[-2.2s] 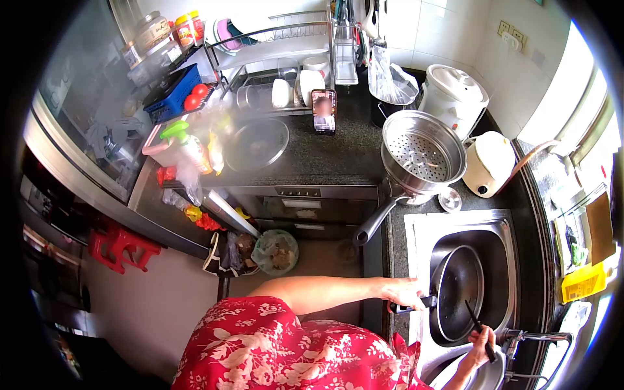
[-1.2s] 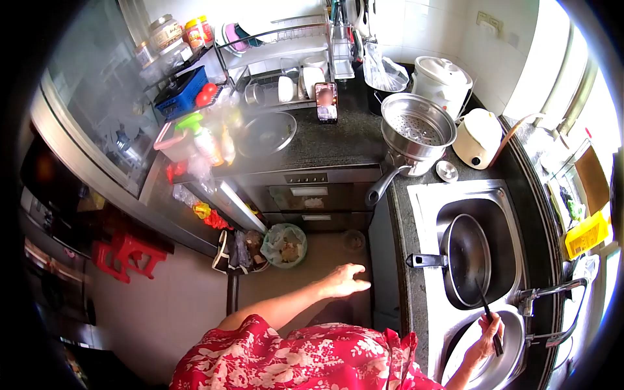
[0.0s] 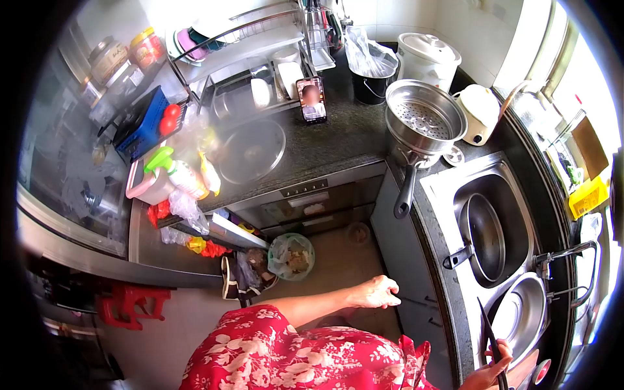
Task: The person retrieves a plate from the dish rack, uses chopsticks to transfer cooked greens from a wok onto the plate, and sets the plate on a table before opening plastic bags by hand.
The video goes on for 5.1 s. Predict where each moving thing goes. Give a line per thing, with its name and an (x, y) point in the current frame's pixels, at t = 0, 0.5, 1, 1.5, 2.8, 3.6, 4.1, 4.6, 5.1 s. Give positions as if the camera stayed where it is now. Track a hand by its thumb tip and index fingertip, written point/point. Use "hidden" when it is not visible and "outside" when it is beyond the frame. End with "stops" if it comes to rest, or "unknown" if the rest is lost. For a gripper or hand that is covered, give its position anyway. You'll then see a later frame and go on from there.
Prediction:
pair of dark chopsticks: (492, 343) (495, 368) hidden hidden hidden hidden hidden hidden hidden
left hand: (399, 301)/(396, 295) (422, 343)/(419, 333) outside outside outside outside outside outside outside
right hand: (511, 360)/(502, 343) (501, 389)/(502, 379) unknown

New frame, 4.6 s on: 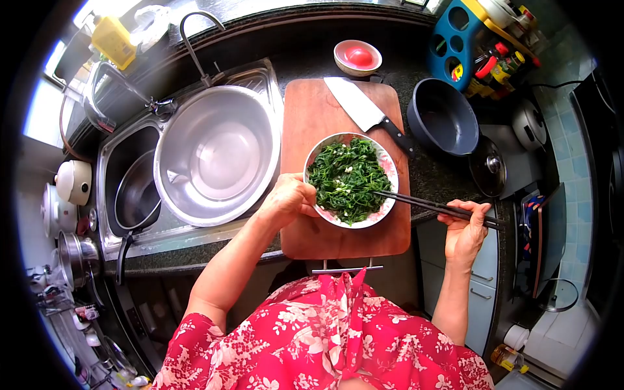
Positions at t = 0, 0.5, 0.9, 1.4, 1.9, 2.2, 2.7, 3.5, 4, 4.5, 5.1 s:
pair of dark chopsticks: (437, 208) (469, 193) (483, 263) (497, 227) (430, 166) (435, 154) (438, 121) (368, 192) outside outside outside
floral dish of cooked greens: (351, 180) (353, 181) (323, 192) (308, 189) (312, 181) (310, 178) (319, 191) (353, 287) outside outside outside
left hand: (313, 200)/(320, 187) (311, 212)/(318, 197) (289, 233)/(298, 209) (272, 238)/(274, 215) (283, 228)/(281, 207) (287, 228)/(282, 208) (312, 238)/(298, 220) (362, 310)/(352, 313) outside outside outside
right hand: (491, 205)/(467, 203) (524, 188)/(503, 185) (516, 164)/(494, 175) (502, 136)/(480, 152) (475, 153)/(455, 155) (477, 150)/(457, 151) (474, 112)/(453, 113) (392, 161)/(375, 177) outside outside outside

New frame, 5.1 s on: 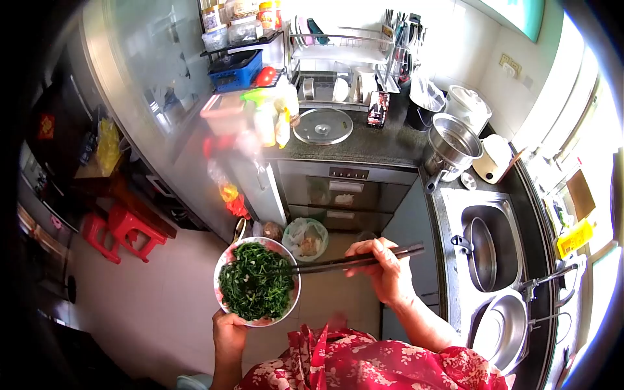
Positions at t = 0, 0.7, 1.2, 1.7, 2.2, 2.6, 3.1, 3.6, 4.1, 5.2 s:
pair of dark chopsticks: (356, 260) (364, 243) (370, 246) (368, 246) (375, 243) (380, 242) (382, 242) (378, 240) (371, 238) (276, 285)
floral dish of cooked greens: (257, 281) (265, 273) (272, 274) (276, 276) (280, 275) (281, 276) (284, 275) (278, 278) (273, 282) (216, 315)
left hand: (239, 322)/(241, 293) (251, 315)/(247, 286) (258, 318)/(254, 291) (264, 322)/(259, 295) (269, 320)/(264, 293) (268, 320)/(262, 292) (274, 321)/(267, 293) (267, 322)/(257, 293) (265, 326)/(254, 297) (216, 358)/(203, 331)
right hand: (377, 244)/(363, 253) (393, 218)/(376, 230) (394, 221)/(375, 234) (396, 219)/(379, 232) (400, 218)/(385, 230) (404, 217)/(389, 229) (408, 217)/(391, 229) (404, 215)/(386, 227) (390, 216)/(373, 229) (289, 259)/(275, 277)

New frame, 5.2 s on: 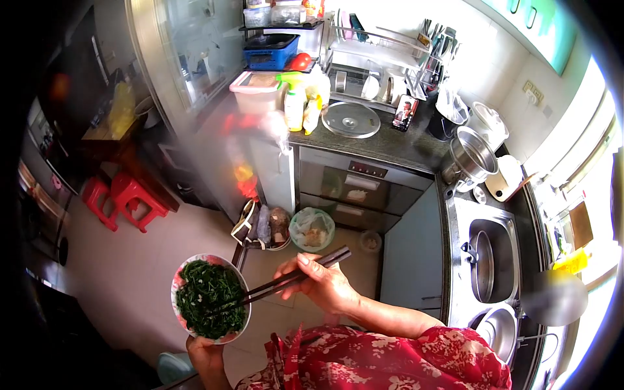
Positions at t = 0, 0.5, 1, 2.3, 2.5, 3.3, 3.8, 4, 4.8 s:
pair of dark chopsticks: (285, 281) (201, 291) (141, 219) (104, 132) (99, 123) (94, 119) (93, 113) (96, 111) (103, 112)
floral dish of cooked greens: (211, 298) (187, 308) (135, 279) (84, 156) (88, 147) (103, 124) (104, 120) stops
left hand: (206, 343)/(195, 313) (191, 346)/(180, 330) (139, 314)/(135, 307) (78, 168)/(81, 168) (82, 157)/(85, 157) (97, 129)/(99, 130) (98, 125)/(100, 125) (95, 125)/(96, 126) (93, 132)/(91, 130)
right hand: (303, 256)/(285, 273) (233, 258)/(223, 270) (160, 186)/(151, 202) (110, 124)/(111, 133) (107, 116)/(106, 123) (96, 114)/(98, 120) (95, 117)/(95, 114) (98, 116)/(97, 113) (107, 117)/(104, 114)

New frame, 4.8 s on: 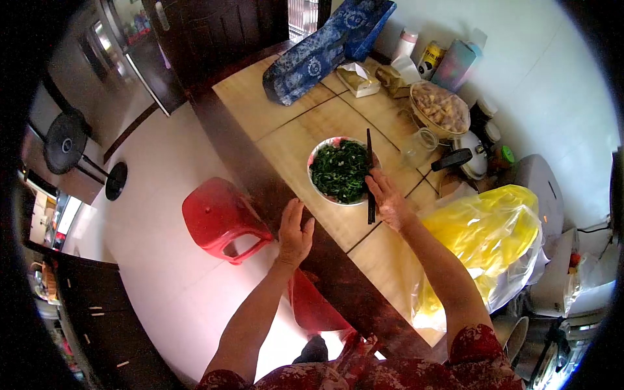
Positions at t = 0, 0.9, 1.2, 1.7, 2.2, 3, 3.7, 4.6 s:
large clear plastic bag: (476, 252) (465, 261) (459, 297) (451, 310) (475, 322) (474, 314) (467, 316) (474, 304)
yellow plastic bag: (458, 288) (443, 293) (440, 302) (381, 271) (350, 352) (369, 353) (369, 336) (378, 342)
yellow plastic bag: (478, 226) (487, 250) (486, 314) (499, 356) stops
left hand: (310, 220)/(301, 200) (314, 219)/(302, 202) (430, 334)/(427, 297) (379, 287)/(387, 270) (342, 352)/(363, 343) (376, 361)/(387, 338) (402, 337)/(421, 324) (399, 339)/(421, 318)
right hand: (374, 198)/(369, 180) (479, 290)/(485, 277) (430, 352)/(428, 346) (475, 341)/(469, 331) (398, 367)/(410, 340) (420, 336)/(426, 316) (467, 296)/(487, 265) (492, 281)/(494, 278)

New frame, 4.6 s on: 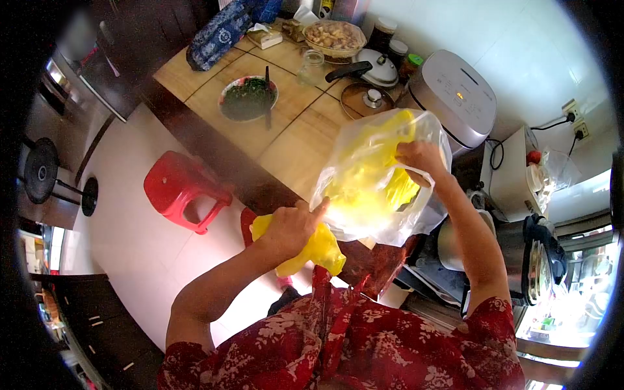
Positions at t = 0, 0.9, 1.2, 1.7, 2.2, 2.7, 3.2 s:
large clear plastic bag: (382, 177) (390, 199) (378, 196) (386, 195) (380, 188) (390, 173) (400, 152)
yellow plastic bag: (304, 246) (310, 249) (295, 248) (302, 251) (302, 247) (324, 249) (351, 268)
yellow plastic bag: (375, 171) (375, 171) (375, 171) (381, 204) (374, 215) (385, 176) (306, 188)
left hand: (308, 226)/(324, 199) (312, 238)/(324, 229) (293, 236)/(301, 228) (301, 245)/(306, 236) (305, 235)/(307, 226) (332, 237)/(334, 232) (348, 256)/(365, 248)
right hand: (402, 155)/(405, 152) (409, 228)/(403, 177) (392, 221)/(373, 204) (412, 190)/(409, 183) (434, 179)/(424, 159) (471, 121)/(455, 103) (363, 151)/(357, 143)

